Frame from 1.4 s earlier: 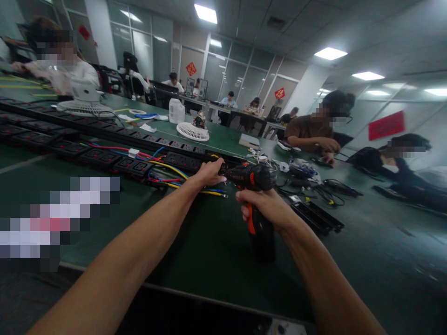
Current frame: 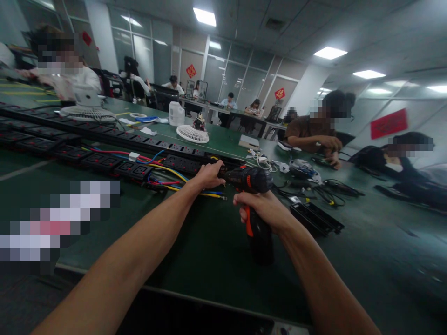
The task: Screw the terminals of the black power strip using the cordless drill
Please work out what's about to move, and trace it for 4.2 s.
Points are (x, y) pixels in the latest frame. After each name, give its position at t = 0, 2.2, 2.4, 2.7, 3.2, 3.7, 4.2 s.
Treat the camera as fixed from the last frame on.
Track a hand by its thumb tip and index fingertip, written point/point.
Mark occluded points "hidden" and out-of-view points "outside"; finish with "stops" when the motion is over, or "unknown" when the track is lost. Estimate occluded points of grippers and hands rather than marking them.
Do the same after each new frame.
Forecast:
black and orange cordless drill: (254, 187) (259, 187) (266, 182) (258, 186) (261, 186) (258, 186) (257, 186)

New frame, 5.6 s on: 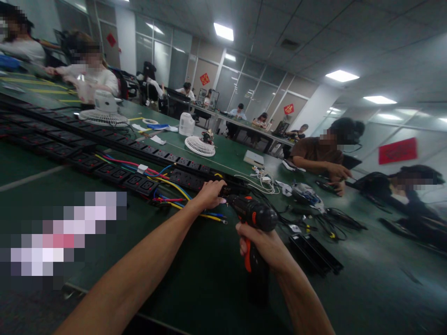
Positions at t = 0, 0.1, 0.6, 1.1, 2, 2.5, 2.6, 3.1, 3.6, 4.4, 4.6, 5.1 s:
right hand: (236, 225)/(239, 237) (236, 225)/(238, 236) (235, 226)/(240, 235) (236, 225)/(240, 235) (235, 225)/(238, 233) (234, 226)/(238, 231) (235, 226)/(238, 233) (235, 226)/(237, 229) (234, 225)/(239, 232) (235, 225)/(238, 233) (234, 225)/(237, 230) (236, 221)/(234, 226)

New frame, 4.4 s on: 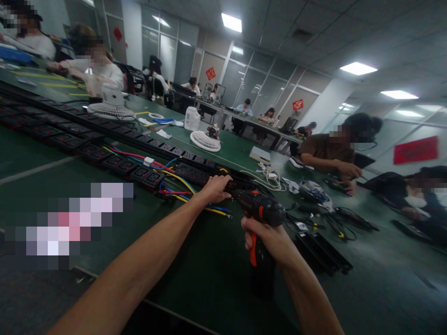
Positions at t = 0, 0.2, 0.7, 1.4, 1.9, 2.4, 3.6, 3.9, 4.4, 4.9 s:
right hand: (241, 220)/(244, 227) (240, 219)/(243, 225) (242, 215)/(240, 220) (243, 213)/(241, 219) (245, 213)/(237, 218) (243, 213)/(245, 227) stops

